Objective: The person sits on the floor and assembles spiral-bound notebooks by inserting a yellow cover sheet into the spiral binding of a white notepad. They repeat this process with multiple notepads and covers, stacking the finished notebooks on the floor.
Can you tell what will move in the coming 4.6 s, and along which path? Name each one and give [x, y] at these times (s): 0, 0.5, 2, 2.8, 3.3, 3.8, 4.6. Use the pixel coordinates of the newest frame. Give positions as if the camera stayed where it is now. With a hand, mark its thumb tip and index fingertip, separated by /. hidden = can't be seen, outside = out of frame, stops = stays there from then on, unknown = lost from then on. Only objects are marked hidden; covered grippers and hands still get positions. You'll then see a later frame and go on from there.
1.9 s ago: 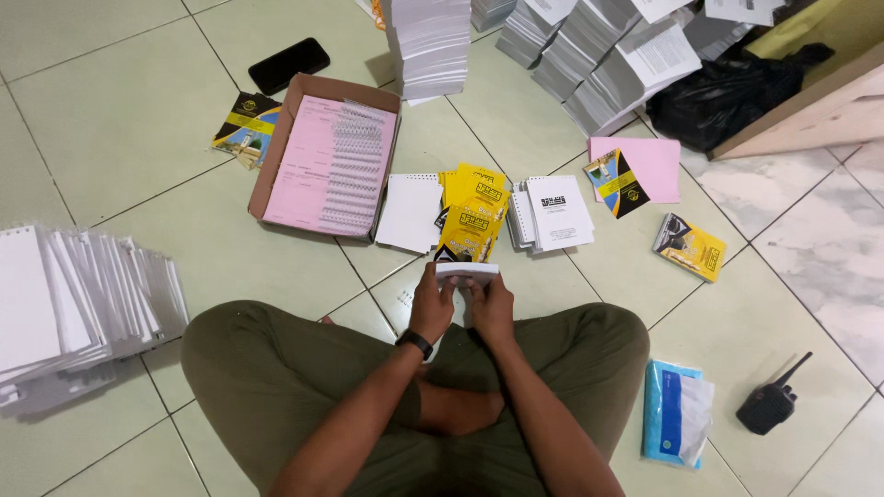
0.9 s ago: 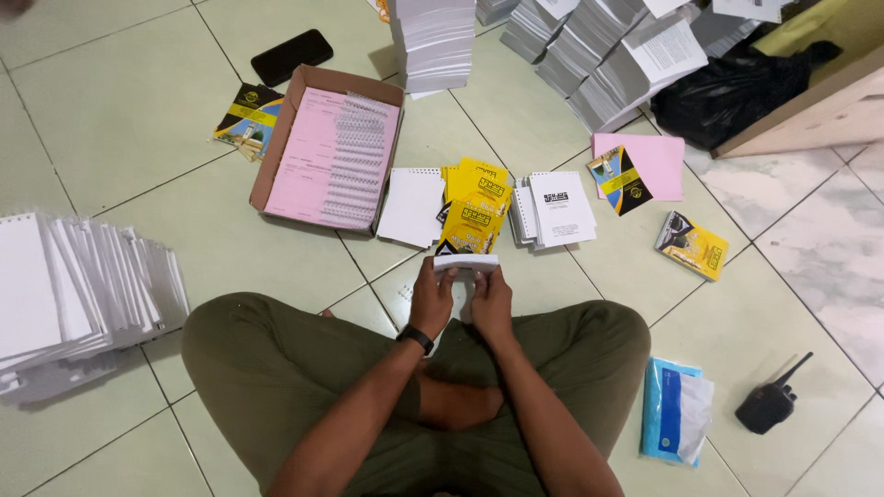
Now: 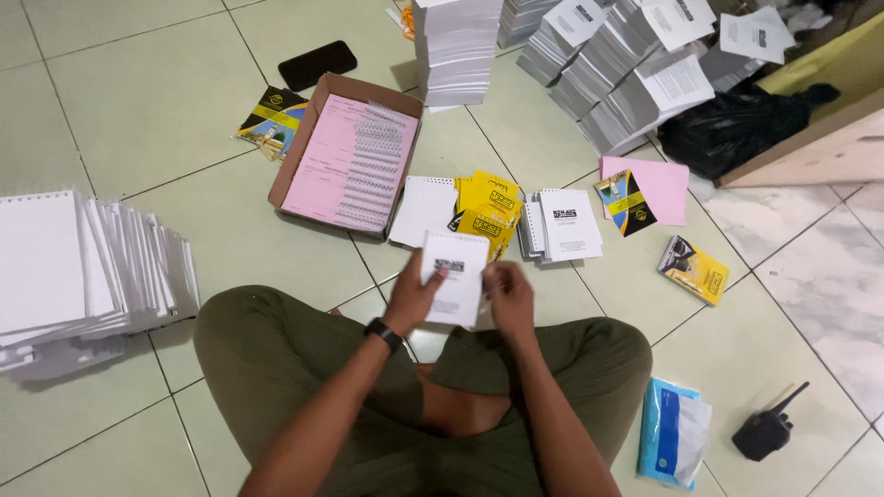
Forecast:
white notepad with punched pages: [453, 277] [398, 244] [340, 230] [392, 249] [465, 261] stops
yellow cover sheet: [483, 235] [478, 248] [335, 221] [362, 231] hidden hidden hidden
white punched backing sheet: [424, 211] [424, 211] [420, 210] [404, 242] hidden hidden hidden
left hand: [449, 274]/[439, 252] [390, 235]/[382, 222] [328, 214]/[315, 211] [384, 233]/[368, 215] [452, 266]/[437, 244] [445, 266]/[434, 245] [440, 269]/[433, 252]
right hand: [487, 269]/[489, 268] [487, 261]/[491, 271] [427, 238]/[420, 233] [415, 257]/[437, 223] [474, 273]/[485, 255] [469, 276]/[477, 269] [468, 273]/[471, 270]

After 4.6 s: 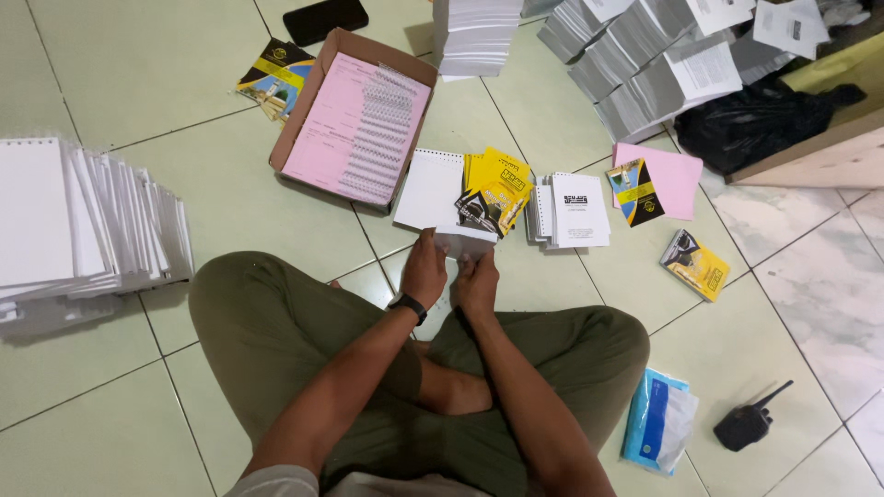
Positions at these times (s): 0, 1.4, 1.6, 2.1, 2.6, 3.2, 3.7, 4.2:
white notepad with punched pages: [464, 243] [411, 224] [440, 267] [445, 284] stops
spiral binding wire: hidden [480, 223] [493, 233] [479, 247] [482, 244] [484, 245] [488, 255] [482, 252]
left hand: [442, 248]/[437, 231] [399, 218]/[392, 192] [436, 259]/[434, 228] [449, 274]/[442, 247] [446, 273]/[445, 256] stops
right hand: [471, 254]/[475, 251] [486, 253]/[482, 231] [490, 238]/[499, 225] [474, 247]/[476, 236] [486, 242]/[480, 236] [486, 246]/[481, 238] [473, 250]/[475, 242] [473, 251]/[478, 245]

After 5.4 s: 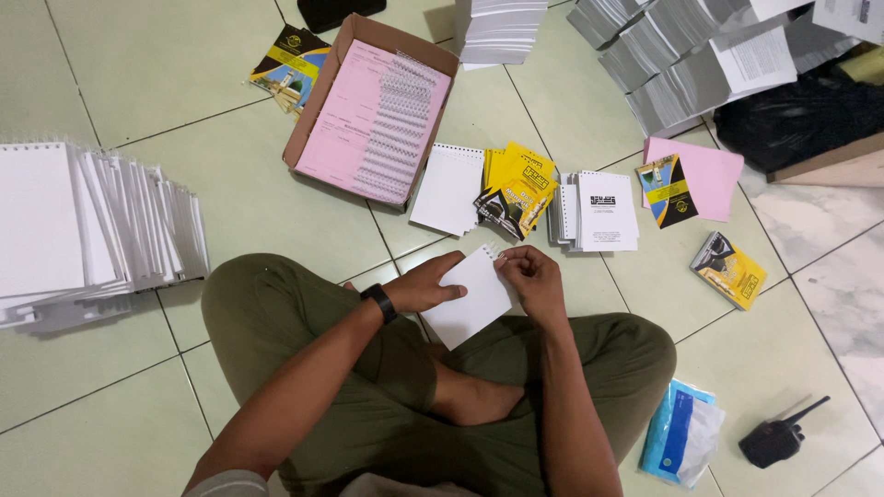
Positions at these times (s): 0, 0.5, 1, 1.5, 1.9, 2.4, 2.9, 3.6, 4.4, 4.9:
white notepad with punched pages: [466, 295] [462, 292] [469, 266] [477, 271] [476, 274] [475, 271] [481, 275] [458, 300] [465, 312] [465, 310]
spiral binding wire: [503, 262] [505, 260] [557, 252] [505, 277] [492, 280] [494, 281] [513, 280] [496, 268] [505, 286] [505, 284]
left hand: [481, 289]/[476, 253] [469, 281]/[467, 261] [460, 263]/[458, 240] [458, 279]/[449, 251] [455, 279]/[452, 258] [452, 277]/[454, 264] [470, 275]/[463, 246] [468, 291]/[466, 277] [465, 303]/[479, 277] [466, 302]/[479, 278]
right hand: [496, 263]/[502, 258] [496, 261]/[500, 250] [553, 245]/[546, 235] [490, 275]/[499, 256] [491, 285]/[493, 253] [496, 286]/[494, 256] [494, 281]/[510, 246] [490, 265]/[494, 246] [486, 289]/[495, 271] [488, 290]/[498, 285]

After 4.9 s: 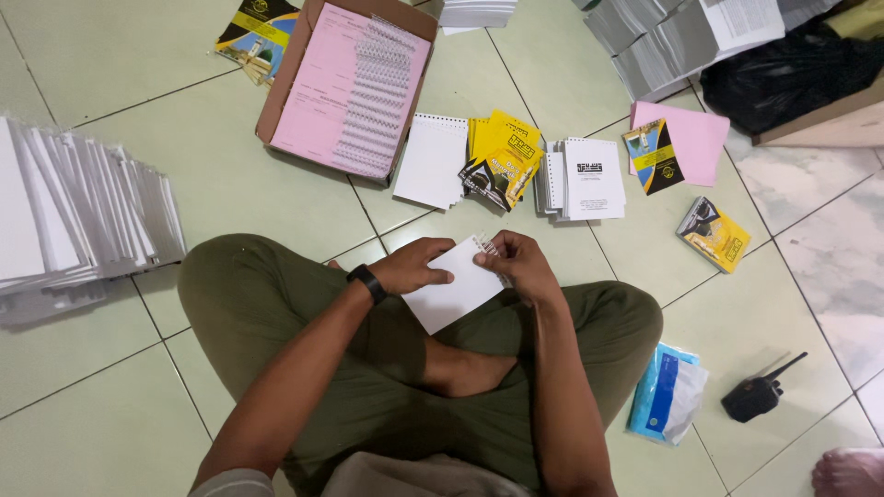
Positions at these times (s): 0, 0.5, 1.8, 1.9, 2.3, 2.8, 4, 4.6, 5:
white notepad with punched pages: [453, 284] [448, 282] [439, 275] [440, 274] [440, 272] [441, 285] [448, 287] stops
spiral binding wire: [492, 255] [489, 251] [481, 242] [477, 239] [475, 236] [479, 253] [487, 269] [487, 246] [488, 247]
right hand: [476, 262]/[485, 257] [482, 257]/[484, 258] [477, 250]/[483, 251] [485, 249]/[484, 257] [484, 247]/[486, 253] [482, 247]/[482, 250] [474, 246]/[473, 241] [479, 243]/[482, 239] [478, 248]/[484, 245]

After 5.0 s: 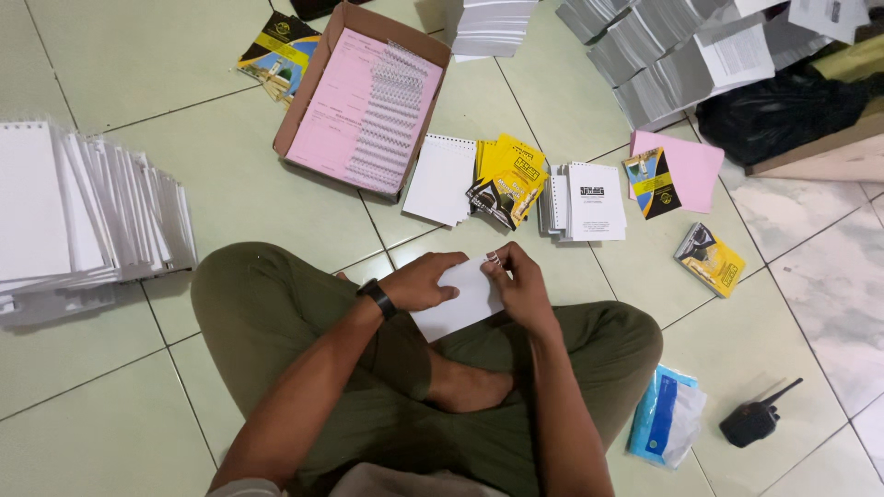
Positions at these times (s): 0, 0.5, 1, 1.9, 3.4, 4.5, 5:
spiral binding wire: [495, 262] [490, 263] [489, 266] [487, 264] [482, 258] [493, 271] [497, 280]
left hand: [463, 288]/[473, 259] [457, 283]/[468, 253] [454, 285]/[467, 258] [452, 282]/[463, 256] [446, 274]/[456, 251] [458, 288]/[473, 263] [455, 295]/[473, 272]
right hand: [486, 263]/[491, 261] [476, 266]/[490, 260] [482, 267]/[492, 266] [486, 275]/[493, 274] [486, 283]/[500, 275] [485, 272]/[488, 267] [479, 272]/[479, 267]

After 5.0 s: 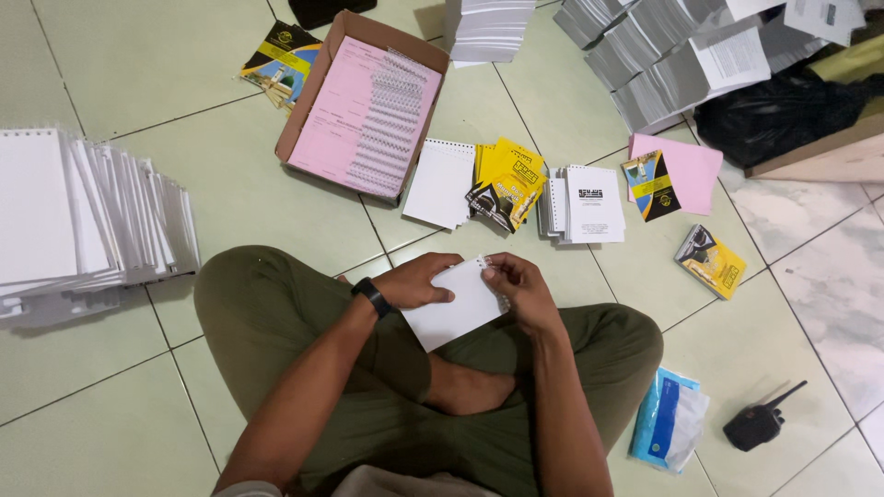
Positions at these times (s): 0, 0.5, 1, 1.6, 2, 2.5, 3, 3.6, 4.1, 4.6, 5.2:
white notepad with punched pages: [454, 302] [454, 301] [452, 298] [447, 292] [445, 293] [445, 284] [446, 275] [363, 189] [64, 197] [38, 212] hidden
spiral binding wire: [496, 280] [494, 276] [493, 272] [487, 263] [485, 260] [482, 256] [477, 243] [364, 120] [27, 129] [8, 138] hidden
left hand: [455, 295]/[473, 273] [454, 292]/[471, 269] [457, 293]/[473, 263] [454, 284]/[468, 259] [454, 287]/[467, 259] [454, 280]/[466, 256] [446, 271]/[455, 240] [320, 183]/[327, 183] [350, 212]/[356, 216] [381, 234]/[387, 237] [383, 239]/[387, 239]
right hand: [478, 273]/[478, 268] [477, 275]/[484, 269] [482, 280]/[491, 279] [486, 270]/[491, 268] [474, 256]/[484, 250] [482, 264]/[492, 263] [489, 264]/[495, 248] [337, 235]/[348, 199] outside/[37, 186] [437, 182]/[445, 170] [583, 221]/[618, 208]

